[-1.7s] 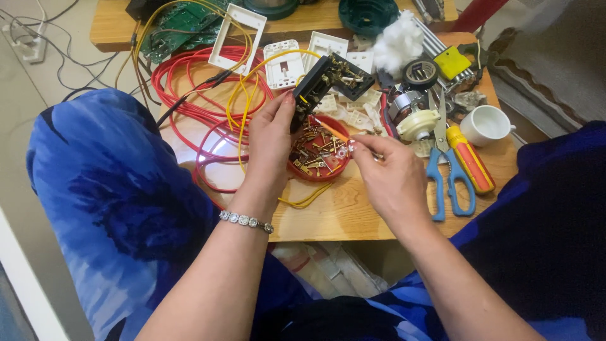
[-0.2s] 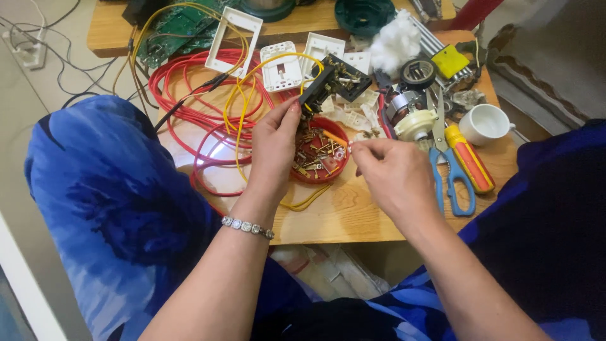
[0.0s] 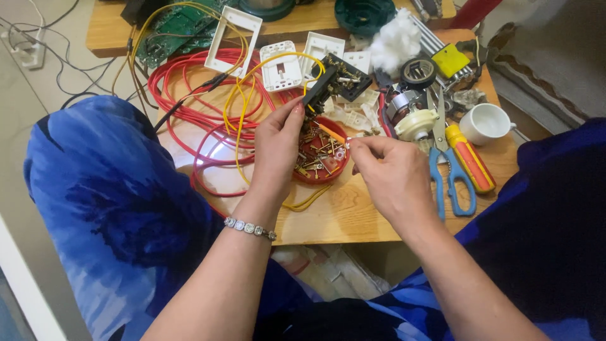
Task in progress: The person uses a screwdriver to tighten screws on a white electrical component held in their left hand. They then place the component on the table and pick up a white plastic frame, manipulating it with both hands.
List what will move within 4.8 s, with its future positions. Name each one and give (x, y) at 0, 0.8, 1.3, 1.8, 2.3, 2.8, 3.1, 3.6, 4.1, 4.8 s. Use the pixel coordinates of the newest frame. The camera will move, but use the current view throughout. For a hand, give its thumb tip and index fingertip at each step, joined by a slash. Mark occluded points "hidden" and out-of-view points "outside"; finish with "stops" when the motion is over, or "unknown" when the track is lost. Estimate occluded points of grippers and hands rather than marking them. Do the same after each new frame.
black socket module: (318, 92) (318, 93) (322, 94) (321, 93) (313, 92) (347, 126) (358, 142) (356, 144) (355, 144) (357, 151)
thin orange screwdriver: (339, 139) (340, 140) (341, 139) (345, 131) (352, 125) (382, 128) (388, 135) (373, 135) (372, 132) (386, 126)
left hand: (301, 109)/(304, 98) (301, 109)/(304, 97) (305, 111)/(308, 99) (301, 111)/(303, 99) (301, 108)/(296, 96) (330, 118)/(329, 119) (349, 129)/(349, 131) (344, 129)/(343, 131) (328, 118)/(324, 119) (285, 95)/(278, 76)
right hand: (356, 147)/(348, 149) (358, 147)/(351, 151) (355, 146)/(348, 153) (362, 143)/(348, 152) (368, 136)/(355, 140) (363, 125)/(365, 144) (355, 121)/(365, 135) (343, 132)/(357, 137) (347, 132)/(355, 146) (365, 130)/(365, 151)

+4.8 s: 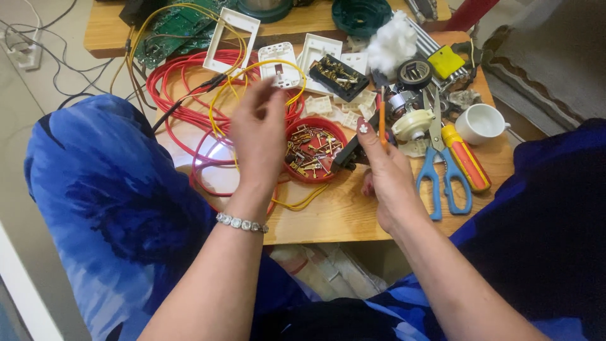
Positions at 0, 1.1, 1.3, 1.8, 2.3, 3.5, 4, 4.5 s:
black socket module: (354, 150) (309, 101) (310, 101) (312, 102) (314, 104) (316, 102) (315, 97) (305, 114)
thin orange screwdriver: (383, 125) (341, 136) (343, 137) (342, 139) (337, 141) (337, 141) (341, 137) (326, 146)
left hand: (283, 94)/(275, 76) (309, 124)/(305, 108) (309, 124)/(306, 108) (311, 127)/(308, 110) (309, 129)/(308, 112) (312, 129)/(311, 112) (315, 119)/(311, 98) (303, 137)/(297, 114)
right hand: (362, 128)/(362, 150) (350, 147)/(345, 136) (352, 151)/(347, 139) (347, 153)/(345, 140) (346, 152)/(337, 150) (345, 150)/(338, 160) (343, 149)/(344, 152) (334, 157)/(330, 166)

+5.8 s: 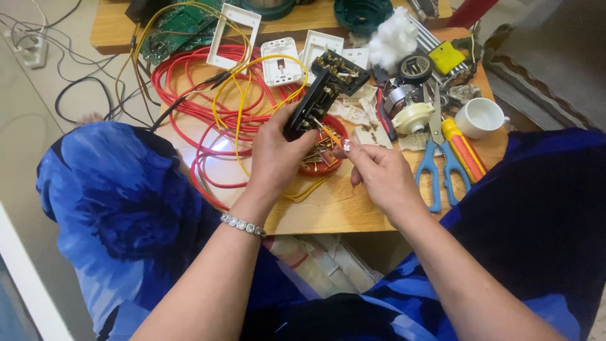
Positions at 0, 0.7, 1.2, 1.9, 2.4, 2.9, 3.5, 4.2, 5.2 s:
black socket module: (312, 104) (299, 95) (302, 98) (311, 105) stops
thin orange screwdriver: (336, 140) (332, 132) (336, 139) (341, 144) (341, 146) (343, 148) (347, 151) (340, 145) (343, 144)
left hand: (319, 135)/(305, 104) (308, 125)/(290, 97) (314, 129)/(294, 94) (316, 135)/(303, 98) (315, 136)/(304, 100) (316, 138)/(308, 101) (316, 138)/(308, 101) stops
right hand: (346, 141)/(343, 167) (345, 144)/(338, 135) (349, 148)/(341, 142) (354, 153)/(353, 161) (353, 153)/(351, 166) (357, 153)/(351, 165) (349, 162)/(356, 151) (352, 150)/(350, 168) (351, 159)/(354, 158)

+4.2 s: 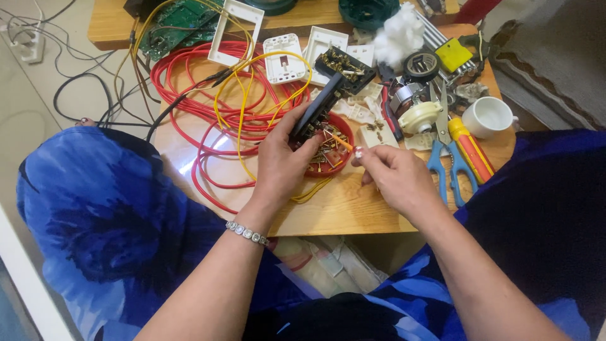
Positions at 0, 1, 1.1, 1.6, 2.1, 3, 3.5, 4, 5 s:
thin orange screwdriver: (346, 145) (349, 145) (348, 143) (350, 143) (349, 143) (361, 155) (353, 148) (346, 147) (344, 141)
right hand: (359, 151)/(356, 169) (358, 160)/(360, 159) (361, 157)/(358, 157) (364, 142)/(363, 170) (366, 154)/(357, 152) (369, 151)/(357, 166) (359, 163)/(352, 155) (352, 154)/(348, 147) (353, 145)/(340, 153)

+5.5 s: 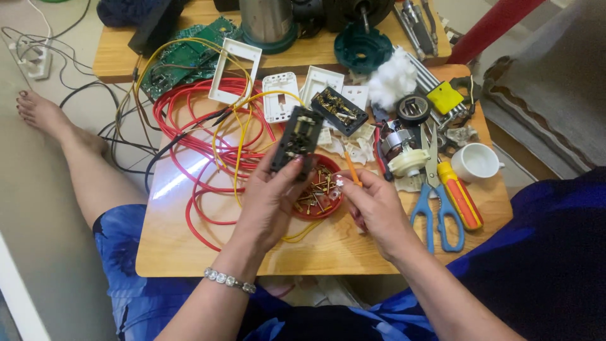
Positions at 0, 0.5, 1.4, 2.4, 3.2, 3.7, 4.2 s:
black socket module: (297, 142) (312, 142) (322, 158) (324, 97) (322, 115) stops
thin orange screwdriver: (353, 173) (357, 174) (366, 160) (378, 159) (364, 163) (364, 165) (362, 154)
yellow wire: (240, 134) (240, 134) (240, 134) (240, 134) (245, 113) (224, 135) (225, 115)
left hand: (302, 161)/(291, 137) (314, 165)/(296, 133) (325, 183)/(308, 143) (331, 116)/(312, 103) (263, 106)/(259, 109) (203, 150)/(196, 144) (240, 146)/(230, 130)
right hand: (342, 181)/(337, 175) (339, 181)/(335, 175) (359, 161)/(349, 167) (363, 166)/(358, 157) (351, 172)/(346, 160) (350, 174)/(345, 162) (367, 172)/(368, 150)

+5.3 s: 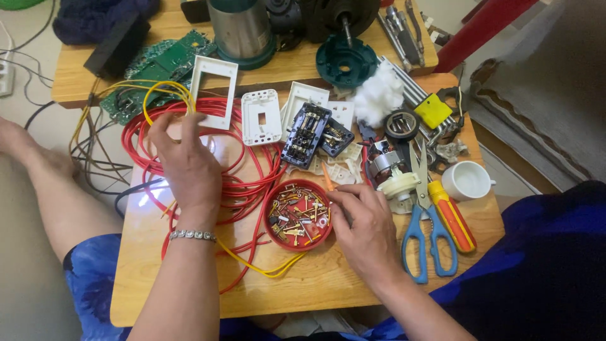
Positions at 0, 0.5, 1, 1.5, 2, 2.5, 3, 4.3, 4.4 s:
thin orange screwdriver: (329, 182) (328, 173) (335, 180) (338, 190) (340, 208) (338, 228) (342, 248) stops
yellow wire: (172, 118) (189, 113) (194, 108) (238, 138) (230, 179) stops
white plastic frame: (212, 92) (213, 89) (233, 88) (309, 116) (237, 83) (266, 158) (291, 195) (354, 183) (350, 190)
left hand: (193, 141)/(200, 120) (234, 123)/(223, 114) (236, 120)/(228, 116) (289, 131)/(283, 130) (204, 119)/(217, 119) (251, 185)/(246, 177) (273, 216)/(263, 200) (272, 211)/(261, 202) (268, 209)/(261, 203)
right hand: (334, 208)/(328, 196) (333, 205)/(328, 189) (336, 206)/(330, 191) (337, 212)/(329, 200) (342, 216)/(335, 207) (346, 212)/(340, 202) (363, 210)/(355, 195) (374, 211)/(386, 183) (371, 214)/(381, 185)

